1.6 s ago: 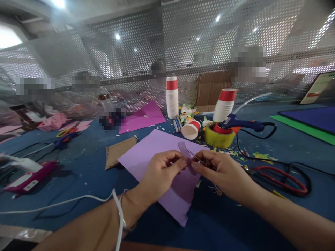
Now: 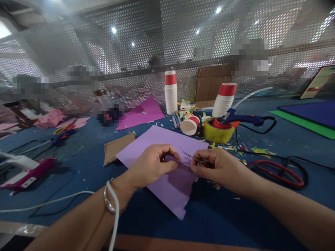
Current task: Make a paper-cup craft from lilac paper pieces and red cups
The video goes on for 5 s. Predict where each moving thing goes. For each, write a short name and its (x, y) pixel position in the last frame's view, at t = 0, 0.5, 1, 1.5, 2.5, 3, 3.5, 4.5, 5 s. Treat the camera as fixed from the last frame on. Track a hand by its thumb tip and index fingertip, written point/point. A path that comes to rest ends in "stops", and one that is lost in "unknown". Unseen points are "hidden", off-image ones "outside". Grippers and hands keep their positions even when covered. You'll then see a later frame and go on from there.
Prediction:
large lilac paper sheet: (160, 153) (160, 153) (160, 153) (160, 153) (160, 153) (160, 153) (160, 153) (160, 153) (142, 135)
small thread snips: (197, 160) (202, 153) (200, 156) (199, 157) (197, 158) (197, 157) (205, 154) (202, 162) (207, 157)
rounded lilac paper strip: (185, 162) (187, 164) (189, 178) (188, 152) (187, 156) (188, 155) (182, 152) (193, 207) (199, 193)
left hand: (180, 166)/(180, 163) (184, 176)/(179, 170) (187, 190)/(194, 172) (187, 166)/(186, 141) (192, 171)/(192, 144) (193, 172)/(192, 144) (185, 167)/(187, 144) (208, 199)/(218, 175) unknown
right hand: (191, 170)/(197, 173) (193, 160)/(196, 164) (193, 163)/(196, 167) (201, 139)/(198, 153) (191, 156)/(200, 173) (189, 159)/(205, 174) (196, 154)/(210, 163) (205, 167)/(212, 170) (208, 159)/(213, 165)

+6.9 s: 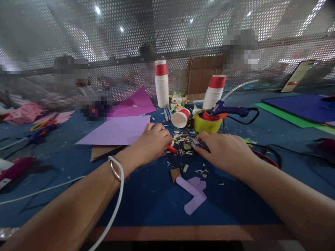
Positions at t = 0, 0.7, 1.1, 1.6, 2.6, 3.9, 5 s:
small thread snips: (199, 144) (208, 153) (208, 153) (208, 153) (208, 153) hidden hidden
orange-red marker: (169, 147) (199, 130) (198, 131) (198, 134) (210, 133) (188, 161) (188, 163)
rounded lilac paper strip: (186, 185) (186, 185) (186, 185) (186, 185) hidden (177, 177) (176, 176)
rounded lilac paper strip: (195, 204) (196, 199) (196, 197) (179, 182) hidden (168, 179) (167, 178)
small cardboard square: (175, 174) hidden hidden (181, 153) hidden (167, 155) (167, 155)
left hand: (169, 146)/(168, 146) (208, 195)/(202, 168) (189, 195)/(202, 183) (165, 159)/(182, 157) (185, 176)/(189, 165) (185, 218)/(195, 202) (185, 218)/(196, 202)
right hand: (199, 145)/(202, 142) (202, 128)/(205, 129) (201, 129)/(204, 130) (199, 131)/(202, 131) (198, 133)/(203, 138) (183, 164)/(183, 166) (182, 167)/(182, 168)

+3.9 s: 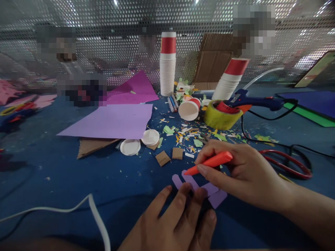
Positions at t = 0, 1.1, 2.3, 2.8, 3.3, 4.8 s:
left hand: (202, 235)/(213, 214) (202, 235)/(215, 214) (202, 233)/(213, 214) (201, 233)/(212, 212) (200, 239)/(214, 216) (195, 240)/(212, 218)

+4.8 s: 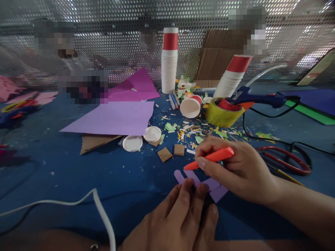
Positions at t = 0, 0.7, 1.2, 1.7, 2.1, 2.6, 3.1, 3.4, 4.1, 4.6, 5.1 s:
orange-red marker: (209, 159) (208, 159) (211, 158) (210, 159) (210, 159) (206, 163) (201, 166) (200, 165) (205, 163) (203, 164) (202, 165)
right hand: (198, 159)/(200, 165) (201, 160)/(202, 167) (201, 157)/(205, 164) (202, 158)/(204, 165) (202, 159)/(204, 166) (195, 165)/(198, 171) (192, 168)/(192, 171) (192, 168)/(192, 172) (195, 164)/(197, 169) (194, 165)/(195, 170) (194, 164)/(195, 172)

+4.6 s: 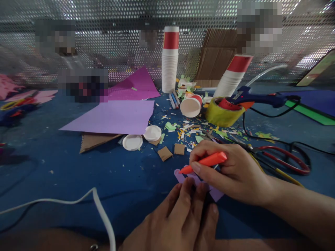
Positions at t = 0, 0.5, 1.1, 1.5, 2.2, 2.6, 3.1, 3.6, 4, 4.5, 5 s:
orange-red marker: (203, 163) (202, 164) (202, 165) (200, 165) (211, 153) (209, 161) (203, 164) (209, 158) (211, 158) (211, 157) (213, 157)
right hand: (194, 164)/(195, 169) (194, 163)/(196, 171) (194, 166)/(195, 173) (193, 166)/(193, 172) (201, 150)/(204, 160) (198, 160)/(199, 166) (194, 164)/(195, 170) (198, 158)/(200, 165) (200, 158)/(203, 165) stops

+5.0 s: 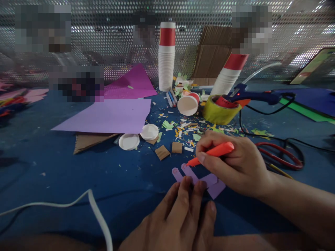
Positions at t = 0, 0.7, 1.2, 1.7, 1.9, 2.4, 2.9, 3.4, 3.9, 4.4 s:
orange-red marker: (210, 155) (207, 158) (216, 140) (222, 131) (223, 129) (203, 142) (207, 151) stops
white paper cup bottom: (149, 132) (149, 132) (149, 132) (149, 132) (149, 132) (149, 132) (149, 132) (147, 131) (167, 129) (173, 129)
left hand: (194, 229)/(214, 205) (196, 230)/(214, 205) (218, 241)/(212, 204) (218, 219)/(203, 189) (178, 138)/(173, 144) (156, 137)/(159, 143) (145, 119)/(139, 127) (151, 140)/(151, 125) (170, 140)/(170, 121) (181, 151)/(176, 148)
right hand: (199, 154)/(203, 162) (198, 158)/(200, 164) (204, 139)/(204, 144) (211, 130)/(210, 131) (214, 131)/(216, 131) (207, 143)/(207, 144) (209, 131)/(210, 136) (231, 110)/(230, 115) (210, 130)/(210, 134) (246, 98)/(244, 102)

